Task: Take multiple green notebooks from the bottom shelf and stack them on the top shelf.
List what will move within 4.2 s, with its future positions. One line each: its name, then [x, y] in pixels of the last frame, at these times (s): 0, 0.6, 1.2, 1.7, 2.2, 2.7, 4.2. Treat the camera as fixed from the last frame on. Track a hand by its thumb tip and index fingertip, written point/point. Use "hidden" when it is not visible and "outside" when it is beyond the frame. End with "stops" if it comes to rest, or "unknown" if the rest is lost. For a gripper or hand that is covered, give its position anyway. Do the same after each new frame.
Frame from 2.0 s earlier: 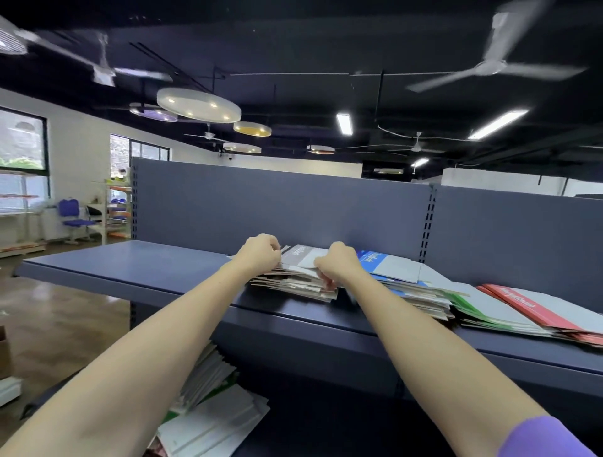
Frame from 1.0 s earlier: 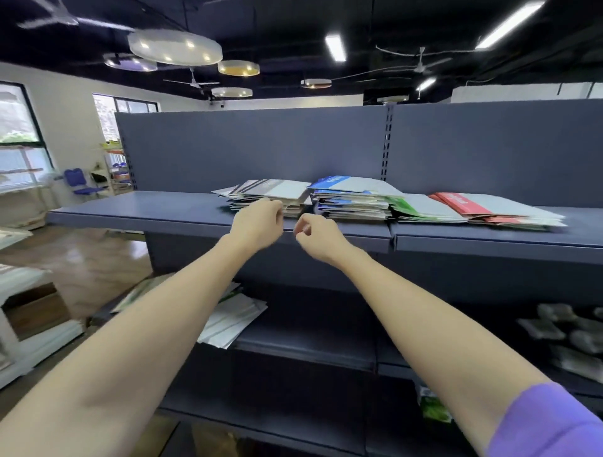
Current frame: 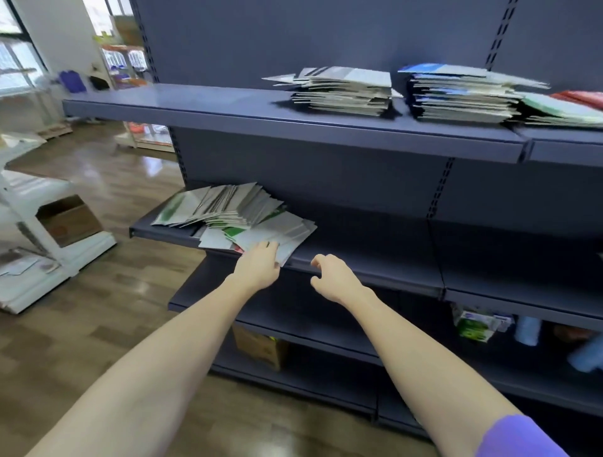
bunch of green and white notebooks: [276, 233] [280, 231] [278, 229] [285, 229] [392, 246] [436, 258] outside
left hand: [275, 261]/[275, 245] [247, 248]/[257, 242] [253, 242]/[255, 239] [269, 239]/[277, 238] [360, 271]/[367, 265] [394, 254]/[399, 257] outside
right hand: [316, 277]/[314, 265] [279, 270]/[287, 255] [284, 262]/[290, 246] [291, 254]/[302, 247] [381, 255]/[383, 255] [487, 290]/[458, 263] outside

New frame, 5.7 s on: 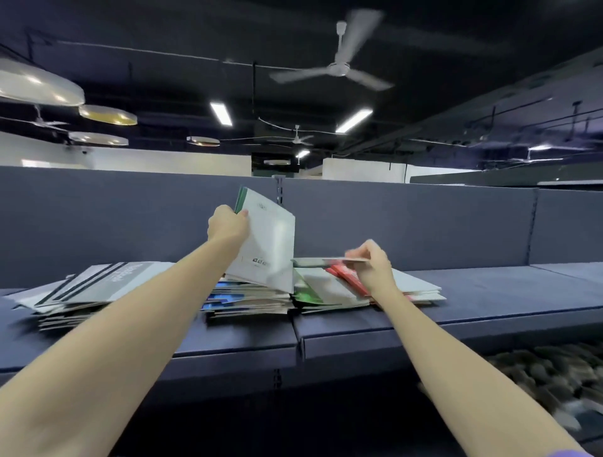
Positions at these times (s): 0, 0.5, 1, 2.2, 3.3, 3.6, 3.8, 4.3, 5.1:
bunch of green and white notebooks: [264, 240] [273, 244] [286, 245] [316, 249] [276, 250] [277, 255] [276, 254] [268, 251] [282, 254]
green and white notebook: [328, 260] [320, 280] [322, 286] [320, 286] hidden hidden hidden hidden hidden
green and white notebook: hidden hidden hidden hidden [308, 268] [316, 272] [325, 277] [320, 280] [320, 293]
left hand: [240, 211]/[234, 221] [244, 217]/[236, 223] [257, 214]/[248, 218] [273, 237]/[287, 236] [251, 241]/[258, 230] [248, 243]/[259, 233] [243, 240]/[250, 228] [239, 239]/[237, 228] [256, 237]/[249, 229]
right hand: [352, 261]/[355, 261] [350, 276]/[323, 281] [353, 273]/[320, 286] [326, 254]/[322, 249] [323, 259]/[331, 255] [342, 263]/[340, 256] [352, 265]/[351, 259] [343, 271]/[340, 269] [300, 261]/[306, 262]

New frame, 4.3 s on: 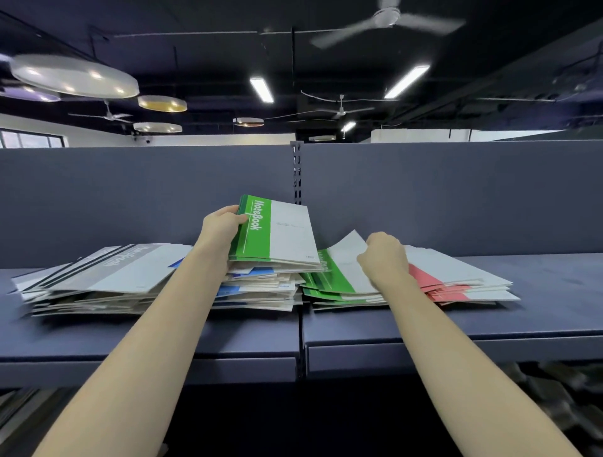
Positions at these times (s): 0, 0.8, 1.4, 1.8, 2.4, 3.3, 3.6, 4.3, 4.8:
bunch of green and white notebooks: [273, 233] [287, 237] [279, 237] [284, 240] [337, 251] [331, 272] [336, 277] stops
green and white notebook: [345, 267] [341, 285] hidden hidden hidden hidden hidden hidden hidden
left hand: [244, 218]/[245, 206] [263, 217]/[257, 207] [253, 216]/[249, 206] [253, 220]/[259, 208] [275, 225]/[270, 212] [310, 242]/[288, 259] [308, 247]/[299, 256] outside outside
right hand: [374, 257]/[370, 255] [317, 244]/[325, 245] [378, 250]/[378, 244] [351, 229]/[361, 246] [369, 244]/[371, 240] [347, 258]/[339, 257] [345, 261]/[341, 262] [321, 453]/[319, 447] outside

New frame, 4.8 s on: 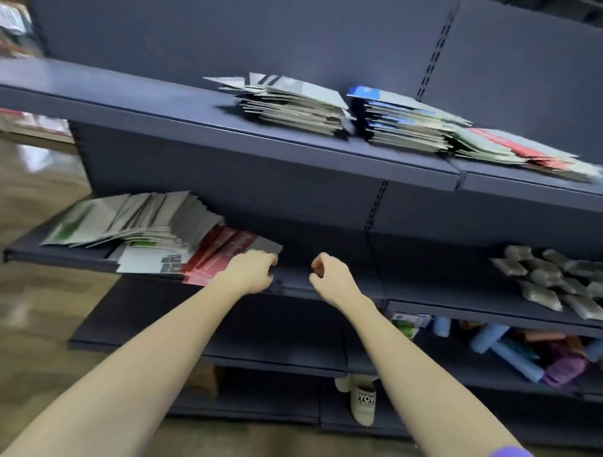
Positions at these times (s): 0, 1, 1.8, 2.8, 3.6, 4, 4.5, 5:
bunch of red and white notebooks: [226, 253] [251, 249] [263, 251] [277, 266] [450, 288] [541, 205] [532, 116] [524, 106]
left hand: [269, 273]/[272, 265] [240, 264]/[230, 252] [233, 259]/[243, 252] [272, 263]/[269, 256] [445, 263]/[445, 249] [520, 172]/[518, 153] [515, 93]/[504, 78] [508, 80]/[508, 82]
right hand: [314, 275]/[313, 268] [258, 259]/[261, 249] [261, 291]/[259, 259] [284, 300]/[279, 273] [461, 300]/[471, 306] [545, 233]/[552, 229] [541, 144]/[555, 140] [538, 129]/[557, 130]

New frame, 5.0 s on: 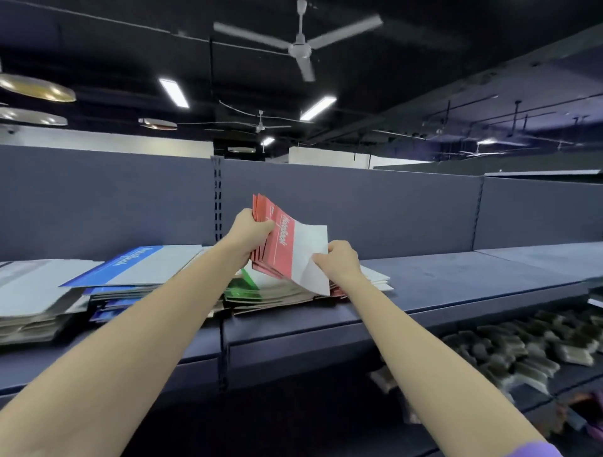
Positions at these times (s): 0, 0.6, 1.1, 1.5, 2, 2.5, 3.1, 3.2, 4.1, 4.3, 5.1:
bunch of red and white notebooks: [287, 247] [272, 250] [263, 245] [277, 240] [267, 244] [271, 235] [266, 243] [267, 243] [283, 241] [282, 242] [274, 232]
red and white notebook: hidden [313, 260] [316, 262] [323, 267] hidden hidden hidden hidden hidden hidden hidden
left hand: [268, 226]/[273, 225] [266, 236]/[265, 236] [247, 225]/[243, 224] [257, 225]/[254, 224] [261, 229]/[253, 226] [249, 228]/[240, 226] [256, 229]/[247, 225] [253, 230]/[244, 226] [264, 229]/[252, 225] [266, 230]/[256, 224] [249, 226]/[242, 221]
right hand: [320, 258]/[330, 258] [334, 257]/[335, 256] [340, 259]/[338, 255] [341, 257]/[336, 252] [325, 246]/[344, 244] [356, 256]/[354, 252] [324, 255]/[333, 257] [340, 257]/[352, 250] [316, 253]/[322, 255] [331, 254]/[333, 256] [325, 233]/[321, 256]

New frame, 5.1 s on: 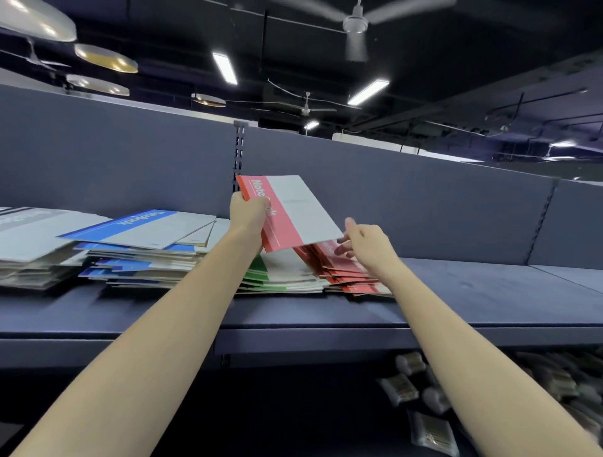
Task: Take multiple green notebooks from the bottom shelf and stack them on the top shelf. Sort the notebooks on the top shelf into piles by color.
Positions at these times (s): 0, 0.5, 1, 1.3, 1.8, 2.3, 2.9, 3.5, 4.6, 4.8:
bunch of red and white notebooks: [290, 212] [332, 251] [342, 254] stops
left hand: [263, 202]/[257, 196] [288, 234]/[288, 227] [308, 243]/[305, 252] [306, 247]/[300, 253] [258, 335]/[256, 337] outside outside outside outside outside
right hand: [347, 221]/[339, 245] [383, 251]/[380, 259] [376, 250]/[377, 265] [370, 251]/[377, 266] [333, 378]/[335, 369] outside outside outside outside outside

